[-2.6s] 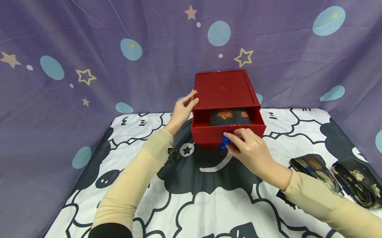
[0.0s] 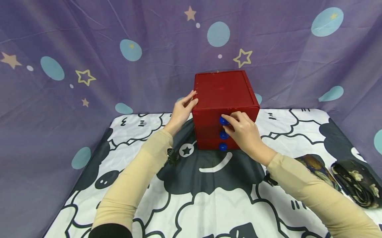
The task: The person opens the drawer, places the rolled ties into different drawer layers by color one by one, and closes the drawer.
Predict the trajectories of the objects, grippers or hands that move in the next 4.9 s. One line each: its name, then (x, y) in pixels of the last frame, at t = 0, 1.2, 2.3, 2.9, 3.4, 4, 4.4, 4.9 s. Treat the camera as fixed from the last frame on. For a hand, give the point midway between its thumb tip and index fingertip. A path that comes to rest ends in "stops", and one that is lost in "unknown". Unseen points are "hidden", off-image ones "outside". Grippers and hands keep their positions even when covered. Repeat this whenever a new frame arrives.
right hand: (218, 122) (222, 127) (222, 136) (222, 136) (220, 135) stops

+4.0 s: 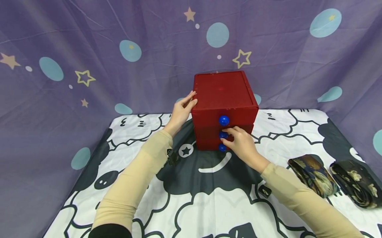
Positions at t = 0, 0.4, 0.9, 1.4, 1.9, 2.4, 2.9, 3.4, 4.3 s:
red drawer with blue knob: (223, 132) (223, 132) (223, 133) (224, 135) (224, 137) (224, 139) (225, 141) (225, 143) (226, 146)
right hand: (218, 136) (217, 136) (217, 136) (218, 140) (218, 144) (218, 149) (219, 152) (220, 155) (221, 162)

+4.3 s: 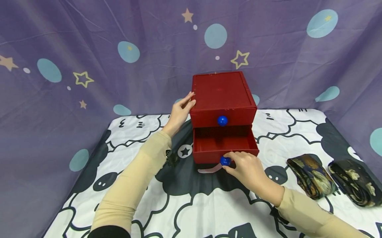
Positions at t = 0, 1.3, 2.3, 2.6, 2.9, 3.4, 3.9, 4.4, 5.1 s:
right hand: (220, 162) (221, 170) (222, 172) (226, 173) (232, 173) (247, 172) (265, 170) (280, 167) (297, 165)

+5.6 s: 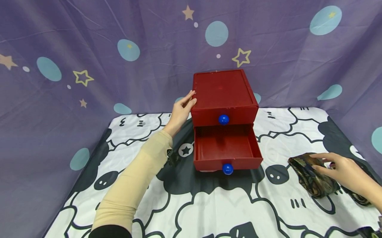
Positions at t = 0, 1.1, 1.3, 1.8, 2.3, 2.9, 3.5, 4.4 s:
rolled multicolored floral tie: (313, 175) (313, 175) (313, 175) (312, 175) (311, 174) (311, 176) (309, 175) (308, 170)
right hand: (307, 162) (313, 163) (313, 164) (311, 166) (308, 166) (305, 168) (301, 169) (300, 160)

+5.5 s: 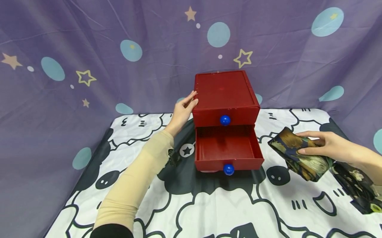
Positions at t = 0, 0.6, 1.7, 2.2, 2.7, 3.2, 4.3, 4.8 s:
rolled multicolored floral tie: (300, 155) (282, 143) (253, 138) (248, 139) (244, 142) (238, 142) (230, 146) (230, 147)
right hand: (293, 142) (274, 133) (243, 129) (238, 131) (233, 134) (227, 135) (222, 142) (222, 143)

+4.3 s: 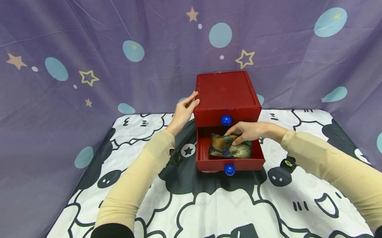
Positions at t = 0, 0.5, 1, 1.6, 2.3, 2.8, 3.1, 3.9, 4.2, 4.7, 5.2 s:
right hand: (223, 143) (223, 144) (224, 143) (227, 137) (230, 137) (231, 142) (231, 146) (232, 163) (231, 169) (228, 175) (225, 175)

